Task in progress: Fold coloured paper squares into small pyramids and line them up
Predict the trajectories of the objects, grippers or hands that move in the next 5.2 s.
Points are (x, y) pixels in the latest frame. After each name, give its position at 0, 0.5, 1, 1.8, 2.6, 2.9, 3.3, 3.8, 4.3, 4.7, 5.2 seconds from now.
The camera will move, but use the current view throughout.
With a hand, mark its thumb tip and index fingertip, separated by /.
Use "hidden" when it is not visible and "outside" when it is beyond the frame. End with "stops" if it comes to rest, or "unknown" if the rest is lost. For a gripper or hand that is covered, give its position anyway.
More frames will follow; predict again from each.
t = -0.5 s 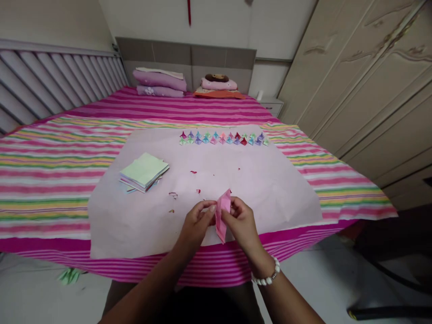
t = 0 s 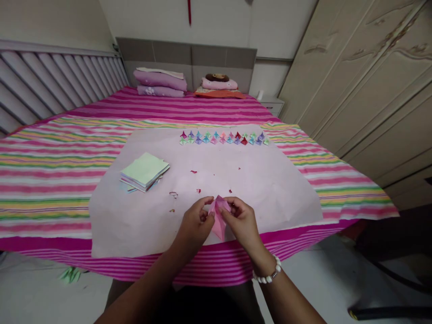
pink origami paper: (219, 216) (218, 213) (219, 201) (218, 205) (217, 204) (218, 204) (217, 208) (218, 208) (218, 208) (216, 208) (213, 213)
left hand: (216, 215)/(216, 201) (213, 208)/(218, 203) (211, 199)/(216, 203) (215, 209)/(210, 194) (207, 209)/(210, 209) (209, 212)/(215, 204) (215, 212)/(218, 209) (212, 212)/(218, 210) (217, 213)/(219, 206) (214, 211)/(216, 206) (211, 206)/(210, 207)
right hand: (219, 208)/(219, 203) (224, 208)/(221, 205) (222, 207)/(225, 205) (220, 208)/(222, 207) (223, 210)/(222, 205) (223, 212)/(224, 208) (221, 210)/(222, 205) (223, 213)/(221, 208) (221, 211)/(220, 204) (219, 211)/(219, 203) (219, 210)/(220, 212)

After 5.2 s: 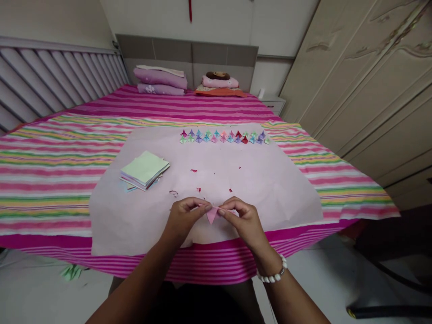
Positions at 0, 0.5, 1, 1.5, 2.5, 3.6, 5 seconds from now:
left hand: (211, 205)/(210, 206) (218, 210)/(217, 212) (216, 212)/(212, 210) (215, 212)/(209, 212) (215, 211)/(217, 205) (216, 214)/(219, 205) (210, 192)/(208, 206)
right hand: (220, 209)/(220, 211) (220, 207)/(220, 208) (224, 202)/(224, 211) (218, 212)/(218, 210) (223, 212)/(215, 208) (225, 202)/(220, 203) (205, 223)/(210, 223)

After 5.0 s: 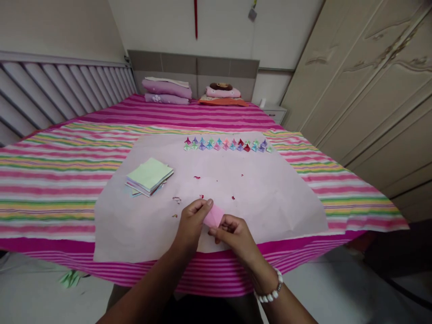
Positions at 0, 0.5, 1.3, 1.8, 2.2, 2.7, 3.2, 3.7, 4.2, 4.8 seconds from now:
pink origami paper: (213, 216) (219, 224) (227, 210) (222, 214) (220, 216) (220, 214) (220, 215) (220, 218) (215, 213) (222, 219)
left hand: (213, 200)/(211, 213) (221, 206)/(221, 214) (222, 220)/(217, 210) (216, 216)/(213, 211) (216, 217)/(217, 214) (220, 220)/(219, 213) (217, 219)/(220, 214) (216, 216)/(215, 216) (220, 218)/(219, 208) (218, 219)/(212, 213)
right hand: (209, 230)/(213, 230) (216, 220)/(220, 222) (227, 211)/(228, 214) (223, 217)/(226, 202) (224, 217)/(223, 213) (222, 219)/(223, 214) (221, 219)/(221, 208) (219, 220)/(222, 221) (222, 214)/(222, 214) (223, 212)/(222, 215)

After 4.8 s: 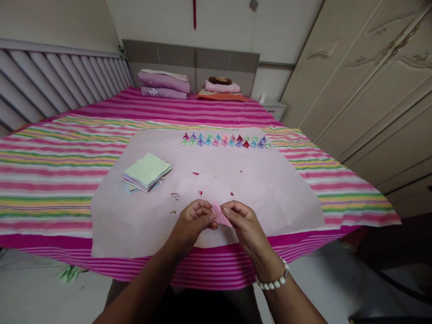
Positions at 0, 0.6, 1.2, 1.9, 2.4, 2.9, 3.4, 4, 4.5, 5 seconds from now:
left hand: (217, 215)/(211, 209) (220, 212)/(217, 208) (213, 212)/(215, 207) (216, 210)/(219, 209) (218, 209)/(217, 204) (213, 204)/(214, 211) (215, 209)/(216, 215) (217, 215)/(213, 208) (218, 218)/(215, 215) (213, 216)/(213, 217)
right hand: (222, 208)/(221, 211) (218, 208)/(220, 211) (222, 210)/(221, 208) (223, 204)/(219, 205) (213, 215)/(218, 216) (209, 217)/(212, 228) (214, 215)/(218, 225) (221, 214)/(222, 207) (219, 217)/(222, 212) (219, 217)/(221, 215)

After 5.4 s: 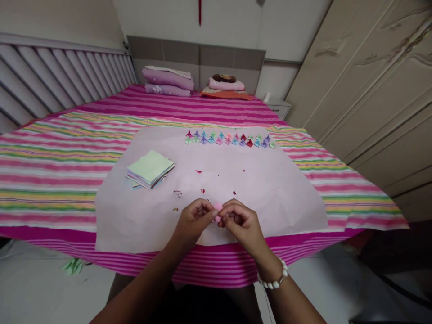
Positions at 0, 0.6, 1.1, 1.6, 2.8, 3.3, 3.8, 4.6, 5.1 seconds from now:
pink origami paper: (217, 212) (219, 212) (219, 211) (218, 211) (216, 215) (217, 201) (214, 188) (210, 187) (210, 189)
left hand: (218, 211)/(213, 213) (219, 213)/(214, 207) (216, 213)/(216, 211) (218, 214)/(222, 209) (217, 214)/(212, 219) (210, 199)/(210, 201) (211, 188)/(215, 188) (209, 187)/(211, 188) (207, 187)/(208, 188)
right hand: (221, 216)/(220, 217) (221, 214)/(225, 210) (220, 214)/(226, 213) (221, 213)/(221, 207) (217, 213)/(222, 218) (218, 196)/(225, 203) (216, 184)/(220, 190) (210, 188)/(209, 188) (213, 189)/(212, 189)

